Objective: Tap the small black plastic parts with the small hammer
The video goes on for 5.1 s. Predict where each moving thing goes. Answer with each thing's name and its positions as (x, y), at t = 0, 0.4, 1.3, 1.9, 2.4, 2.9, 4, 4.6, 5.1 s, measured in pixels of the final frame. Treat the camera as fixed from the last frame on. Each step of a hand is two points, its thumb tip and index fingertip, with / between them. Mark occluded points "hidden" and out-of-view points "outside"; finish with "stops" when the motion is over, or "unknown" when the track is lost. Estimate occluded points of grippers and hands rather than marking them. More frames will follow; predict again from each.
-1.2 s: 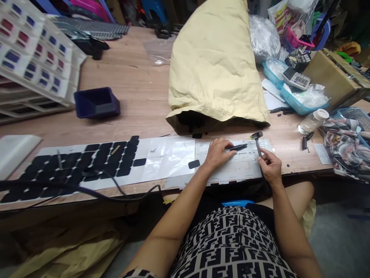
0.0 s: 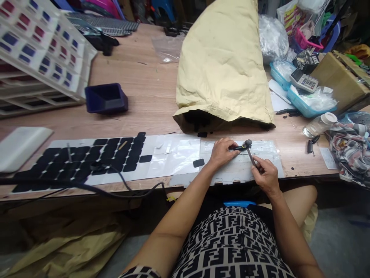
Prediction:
small hammer: (253, 161) (264, 157) (263, 159) (262, 158) (262, 158) (255, 159) (262, 158) stops
small black plastic part: (239, 148) (246, 151) hidden hidden hidden hidden hidden hidden hidden
small black plastic part: hidden hidden hidden hidden (239, 147) (240, 147) (250, 166) hidden hidden
left hand: (239, 151)/(238, 148) (244, 155)/(242, 154) (251, 194)/(250, 192) (200, 125)/(194, 126) (237, 149)/(236, 147) (240, 150)/(237, 147) (250, 172)/(249, 170) (247, 192)/(247, 193) (243, 168)/(243, 165)
right hand: (255, 165)/(252, 155) (262, 158)/(262, 150) (262, 161)/(261, 152) (262, 161)/(261, 152) (261, 161)/(261, 152) (256, 163)/(254, 152) (261, 159)/(260, 150) stops

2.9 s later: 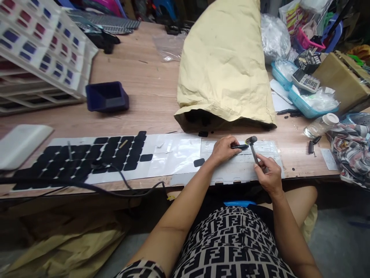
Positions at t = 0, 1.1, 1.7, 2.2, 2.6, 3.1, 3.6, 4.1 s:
small black plastic part: (240, 147) (251, 166) hidden hidden hidden hidden hidden hidden
left hand: (240, 150)/(238, 147) (251, 173)/(250, 170) (247, 192)/(247, 193) (243, 168)/(243, 165) (207, 120)/(202, 122) (234, 147)/(234, 145) (240, 152)/(238, 148) (240, 152)/(238, 149)

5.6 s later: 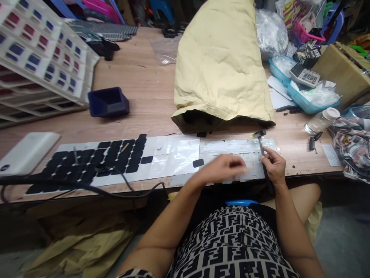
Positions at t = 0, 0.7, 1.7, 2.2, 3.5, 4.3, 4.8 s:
small hammer: (263, 154) (262, 156) (253, 159) (262, 154) stops
small black plastic part: hidden (216, 137) (240, 146) (242, 147) hidden hidden hidden
left hand: (245, 167)/(244, 169) (222, 137)/(219, 136) (241, 149)/(240, 147) (241, 150)/(240, 147) (257, 184)/(257, 184) unknown
right hand: (262, 156)/(261, 148) (261, 156)/(260, 147) (253, 165)/(250, 154) (261, 157)/(260, 148) stops

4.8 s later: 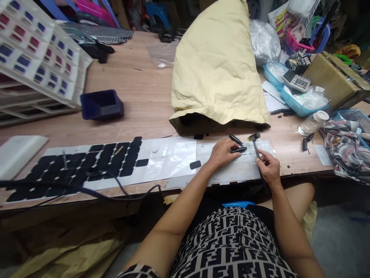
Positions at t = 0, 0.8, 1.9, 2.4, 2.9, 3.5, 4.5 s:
small hammer: (258, 156) (247, 162) (263, 158) (262, 158) (261, 157) (261, 158) (250, 159)
small black plastic part: (236, 140) (236, 140) (236, 140) (236, 140) (244, 129) (237, 148) (235, 148)
left hand: (239, 153)/(238, 148) (238, 152)/(239, 148) (251, 203)/(254, 200) (250, 206)/(252, 202) (242, 132)/(243, 129) (237, 152)/(236, 148) (237, 151)/(235, 148)
right hand: (257, 158)/(256, 149) (250, 167)/(246, 157) (262, 158)/(262, 150) (261, 160)/(261, 151) (261, 160)/(260, 151) (260, 160)/(259, 151) (250, 162)/(248, 153)

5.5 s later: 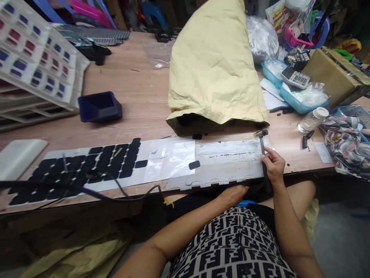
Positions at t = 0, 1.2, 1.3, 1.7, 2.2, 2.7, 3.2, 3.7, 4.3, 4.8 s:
small hammer: (264, 155) (262, 154) (262, 154) (261, 154) (256, 156) (245, 160) (255, 157) (265, 159) (268, 159) (271, 158)
small black plastic part: hidden hidden hidden (241, 146) (239, 145) (235, 145) (239, 145) (253, 195) hidden hidden
left hand: (244, 193)/(250, 192) (228, 123)/(231, 121) (229, 124)/(231, 122) (241, 149)/(240, 146) (237, 150)/(237, 145) (237, 149)/(238, 146) (237, 149)/(238, 145) (250, 196)/(251, 194) (242, 197)/(246, 189) (246, 134)/(247, 130)
right hand: (262, 155)/(262, 147) (260, 156)/(259, 148) (260, 156)/(259, 148) (260, 156)/(260, 148) (255, 159)/(254, 149) (247, 164)/(243, 154) (254, 159)/(254, 150) (264, 159)/(264, 150) (268, 160)/(268, 151) (271, 157)/(271, 148)

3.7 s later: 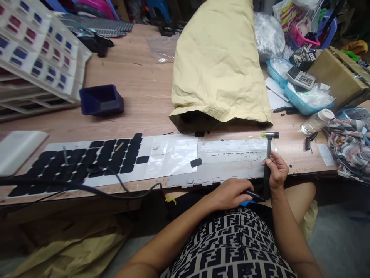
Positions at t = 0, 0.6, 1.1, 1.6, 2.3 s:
small hammer: (268, 159) (271, 159) (274, 159) (273, 159) (254, 159)
left hand: (252, 197)/(253, 194) (243, 196)/(247, 189) (250, 133)/(251, 130) unknown
right hand: (267, 160)/(268, 150) (271, 161)/(272, 151) (274, 158)/(275, 149) (272, 159)/(272, 150) (254, 163)/(254, 152)

